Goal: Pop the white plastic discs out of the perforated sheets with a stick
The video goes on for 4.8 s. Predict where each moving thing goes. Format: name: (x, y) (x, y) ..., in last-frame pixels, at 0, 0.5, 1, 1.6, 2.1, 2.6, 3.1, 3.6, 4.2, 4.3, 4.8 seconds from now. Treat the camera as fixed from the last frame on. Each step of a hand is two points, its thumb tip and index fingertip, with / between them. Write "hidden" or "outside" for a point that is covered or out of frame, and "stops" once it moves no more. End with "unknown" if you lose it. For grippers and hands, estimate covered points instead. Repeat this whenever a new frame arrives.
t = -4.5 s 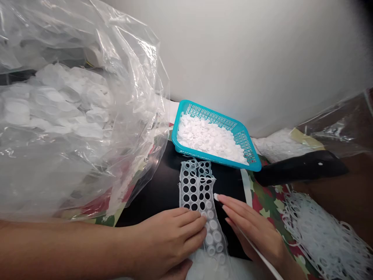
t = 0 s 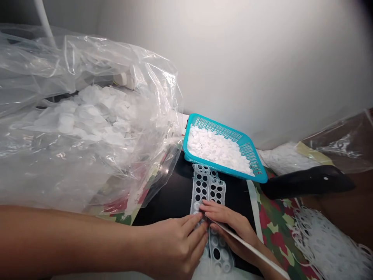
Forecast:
white stick: (248, 246) (248, 253) (241, 249) (262, 243) (242, 256) (240, 258) (239, 260) (240, 261) (258, 236) (256, 252) (252, 259)
left hand: (199, 259)/(211, 237) (198, 259)/(210, 238) (196, 264)/(210, 238) (195, 265)/(209, 239) (197, 261)/(211, 236) (197, 262)/(210, 236) (197, 261)/(210, 236) (196, 262)/(211, 237) (195, 262)/(210, 239) (197, 264)/(211, 239) (203, 264)/(217, 228)
right hand: (213, 226)/(204, 218) (210, 226)/(200, 219) (218, 217)/(211, 204) (235, 212)/(234, 199) (218, 227)/(205, 216) (216, 230)/(203, 216) (215, 231)/(201, 220) (214, 231)/(203, 220) (235, 213)/(232, 200) (232, 223)/(221, 211) (228, 232)/(213, 221)

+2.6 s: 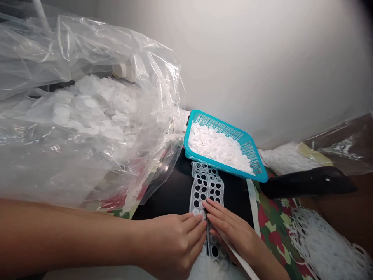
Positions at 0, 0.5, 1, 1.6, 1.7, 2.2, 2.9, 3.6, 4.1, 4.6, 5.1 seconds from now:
white stick: (239, 257) (238, 259) (238, 260) (258, 236) (255, 251) (251, 258) (249, 260) (267, 245) (259, 261) (258, 262) (255, 246)
left hand: (195, 260)/(209, 234) (195, 259)/(209, 235) (195, 260)/(210, 235) (194, 259)/(209, 237) (195, 262)/(210, 237) (202, 262)/(216, 227) (199, 263)/(216, 228) (198, 265)/(215, 230) (199, 265)/(219, 229) (200, 264)/(220, 230) (199, 267)/(220, 232)
right hand: (215, 228)/(203, 215) (214, 229)/(201, 218) (213, 229)/(202, 218) (235, 212)/(233, 199) (231, 221)/(221, 210) (226, 231)/(212, 219) (223, 227)/(212, 214) (241, 216)/(238, 203) (230, 231)/(218, 216) (229, 232)/(218, 217) (233, 216)/(227, 203)

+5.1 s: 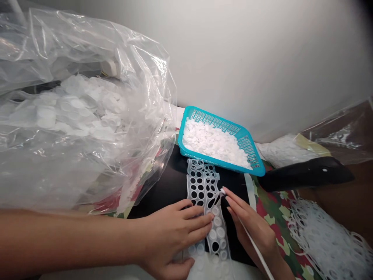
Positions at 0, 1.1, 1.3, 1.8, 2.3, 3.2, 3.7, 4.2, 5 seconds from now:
white stick: (252, 241) (264, 248) (248, 261) (237, 275) (248, 268) (244, 273) (236, 274) (248, 264) (251, 266)
right hand: (230, 212)/(224, 200) (228, 210)/(222, 201) (211, 236)/(201, 228) (205, 232)/(193, 225) (217, 227)/(206, 215) (214, 237)/(203, 230) (213, 233)/(201, 222) (225, 231)/(212, 219) (223, 237)/(209, 225)

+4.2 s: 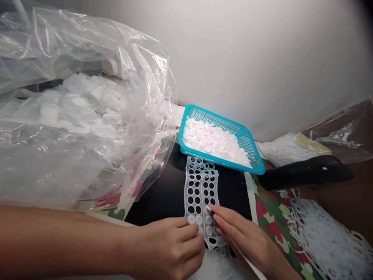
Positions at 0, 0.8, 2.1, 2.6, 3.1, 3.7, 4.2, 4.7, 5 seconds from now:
white stick: (246, 259) (249, 261) (266, 252) (262, 262) (255, 266) (280, 234) (275, 212) (259, 163) (279, 153)
left hand: (196, 266)/(205, 251) (195, 269)/(203, 243) (192, 270)/(201, 247) (200, 279)/(219, 231) (199, 279)/(218, 232) (198, 279)/(217, 237) (196, 276)/(217, 245) (193, 274)/(207, 252) (193, 276)/(205, 254)
right hand: (224, 228)/(211, 216) (222, 234)/(208, 221) (238, 220)/(226, 210) (230, 234)/(216, 222) (228, 231)/(213, 217) (250, 193)/(252, 183) (254, 181)/(254, 175) (236, 152)/(233, 152) (247, 135)/(242, 136)

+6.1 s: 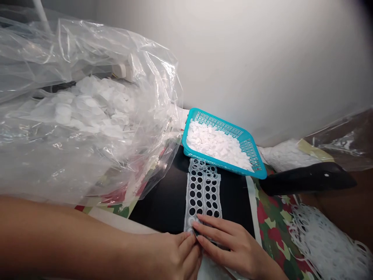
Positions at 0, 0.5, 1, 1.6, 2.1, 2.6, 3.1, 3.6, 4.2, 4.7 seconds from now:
white stick: (228, 271) (243, 251) (244, 238) (238, 251) (258, 243) (244, 251) (245, 254) (245, 241) (251, 248) (254, 250)
translucent perforated plastic sheet: (204, 217) (202, 213) (205, 213) (205, 210) stops
left hand: (184, 276)/(200, 262) (193, 254)/(200, 240) (193, 240)/(204, 225) (192, 240)/(203, 226) (192, 241)/(203, 227) (193, 242)/(203, 226) (193, 242)/(203, 226) (194, 241)/(202, 226) (197, 240)/(212, 213) (198, 240)/(209, 215)
right hand: (207, 246)/(197, 241) (209, 227)/(198, 216) (211, 217)/(202, 210) (206, 213)/(197, 204) (226, 207)/(223, 195) (212, 218)/(203, 207) (213, 221)/(201, 210) (221, 208)/(214, 195) (223, 217)/(212, 207) (220, 218)/(210, 208)

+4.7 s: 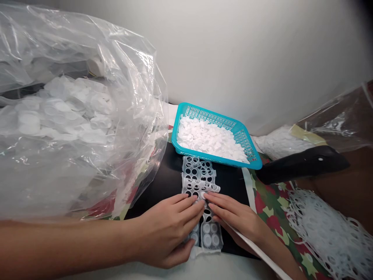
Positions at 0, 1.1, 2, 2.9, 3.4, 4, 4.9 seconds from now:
white stick: (253, 246) (271, 228) (252, 246) (240, 245) (238, 245) (305, 218) (262, 241)
left hand: (196, 242)/(205, 214) (195, 244)/(207, 215) (195, 240)/(203, 208) (197, 240)/(202, 212) (196, 241)/(203, 211) (196, 241)/(206, 210) (198, 239)/(208, 205)
right hand: (217, 215)/(206, 207) (241, 200)/(240, 188) (217, 212)/(207, 202) (209, 208)/(198, 199) (209, 208)/(198, 198) (258, 189)/(249, 184) (221, 210)/(208, 202)

